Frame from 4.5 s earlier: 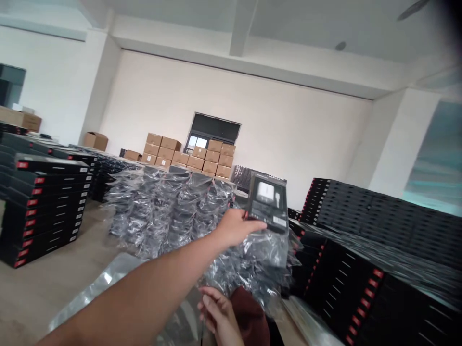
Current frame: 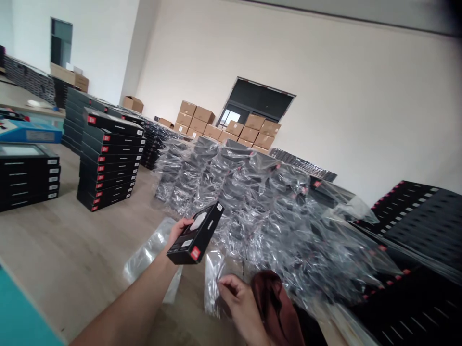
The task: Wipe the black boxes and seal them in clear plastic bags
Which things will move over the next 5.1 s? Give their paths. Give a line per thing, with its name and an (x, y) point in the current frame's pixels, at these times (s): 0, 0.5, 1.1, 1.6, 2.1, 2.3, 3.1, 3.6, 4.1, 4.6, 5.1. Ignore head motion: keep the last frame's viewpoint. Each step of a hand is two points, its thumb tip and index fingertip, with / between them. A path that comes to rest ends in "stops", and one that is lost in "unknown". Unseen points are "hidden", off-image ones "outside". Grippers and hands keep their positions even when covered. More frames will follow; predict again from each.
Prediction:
black charger box: (196, 234) (206, 263) (220, 307) (218, 318) (217, 318) (218, 317) (213, 298) (211, 311) (217, 304) (218, 300) (220, 294)
clear plastic bag: (214, 282) (230, 288) (258, 282) (249, 289) (238, 282) (238, 283) (261, 276) (239, 278) (241, 276) (242, 286) (240, 287)
right hand: (216, 281)/(215, 288) (247, 275)/(245, 278) (274, 279)/(268, 272) (260, 280)/(258, 271) (248, 288)/(247, 271) (245, 285)/(244, 273) (276, 283)/(272, 277) (243, 274)/(236, 281) (247, 275)/(240, 275) (251, 279)/(251, 290) (255, 280)/(252, 284)

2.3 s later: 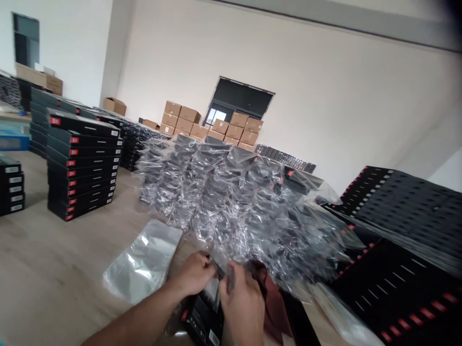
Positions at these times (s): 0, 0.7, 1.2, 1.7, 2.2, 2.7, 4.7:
black charger box: (205, 310) (198, 293) (197, 306) (202, 298) (204, 293) (207, 288) (220, 272)
clear plastic bag: (222, 274) (243, 264) (223, 269) (224, 267) (227, 276) (225, 277) (215, 287)
left hand: (213, 266)/(217, 277) (204, 263)/(206, 237) (209, 286)/(209, 266) (212, 273)/(213, 256) (210, 260)/(214, 252) (208, 255)/(212, 247) (199, 291)/(202, 277)
right hand: (230, 276)/(228, 263) (257, 269)/(255, 264) (228, 265)/(222, 273) (231, 265)/(225, 266) (236, 268)/(237, 279) (239, 270)/(237, 273) (224, 288)/(226, 263)

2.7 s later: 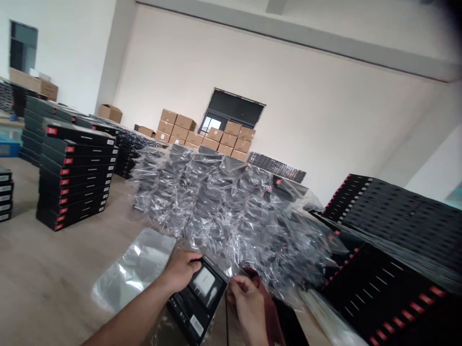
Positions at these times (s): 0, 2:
black charger box: (199, 298) (212, 281)
clear plastic bag: (217, 286) (207, 297)
left hand: (200, 264)/(205, 255) (191, 302)/(194, 287)
right hand: (231, 278)/(229, 282) (215, 298)/(218, 271)

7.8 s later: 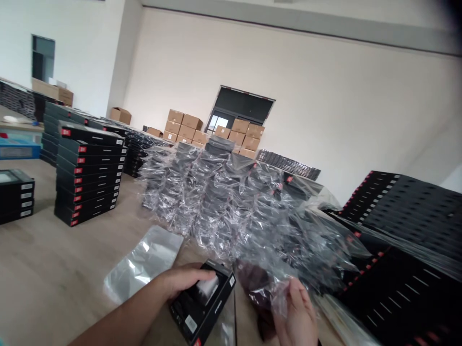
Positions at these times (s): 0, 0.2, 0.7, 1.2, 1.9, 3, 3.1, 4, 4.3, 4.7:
black charger box: (203, 302) (207, 306) (201, 311) (202, 307) (202, 303) (205, 299) (201, 300) (200, 306) (202, 305) (203, 302)
clear plastic bag: (271, 293) (274, 286) (226, 290) (223, 279) (223, 284) (252, 280) (256, 280) (221, 279) (222, 277) (224, 289)
left hand: (214, 271)/(216, 276) (212, 278)/(216, 264) (218, 279)/(217, 289) (216, 283)/(212, 284) (213, 279)/(210, 277) (208, 280)/(212, 250) (204, 279)/(209, 253) (207, 288)/(212, 264) (209, 282)/(220, 262) (207, 275)/(216, 262)
right hand: (288, 278)/(284, 279) (289, 278)/(284, 275) (234, 279)/(226, 274) (227, 280)/(229, 279) (230, 277)/(228, 284) unknown

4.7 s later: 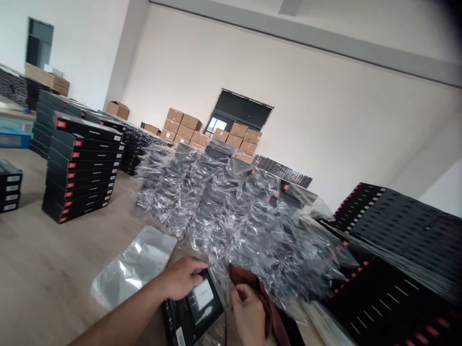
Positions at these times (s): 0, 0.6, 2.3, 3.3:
black charger box: (194, 307) (196, 299) (210, 296) (216, 295)
clear plastic bag: (217, 293) (214, 296) (213, 288) (212, 305)
left hand: (200, 279)/(209, 265) (198, 269)/(204, 256) (209, 271)/(207, 260) (191, 319)/(199, 300)
right hand: (233, 283)/(231, 291) (228, 291)/(225, 293) (231, 286)/(233, 270) (226, 301)/(225, 279)

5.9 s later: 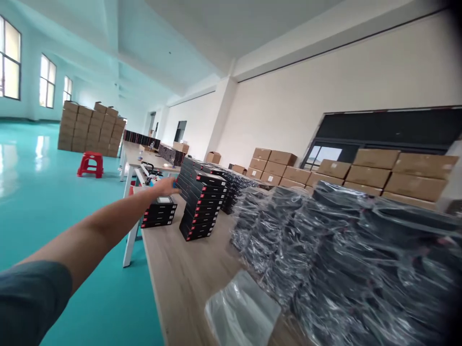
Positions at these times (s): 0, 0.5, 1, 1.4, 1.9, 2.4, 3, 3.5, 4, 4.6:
black charger box: (162, 201) (211, 242) outside outside outside (291, 333) outside outside outside outside
left hand: (181, 190)/(176, 186) (215, 221)/(222, 236) outside outside unknown

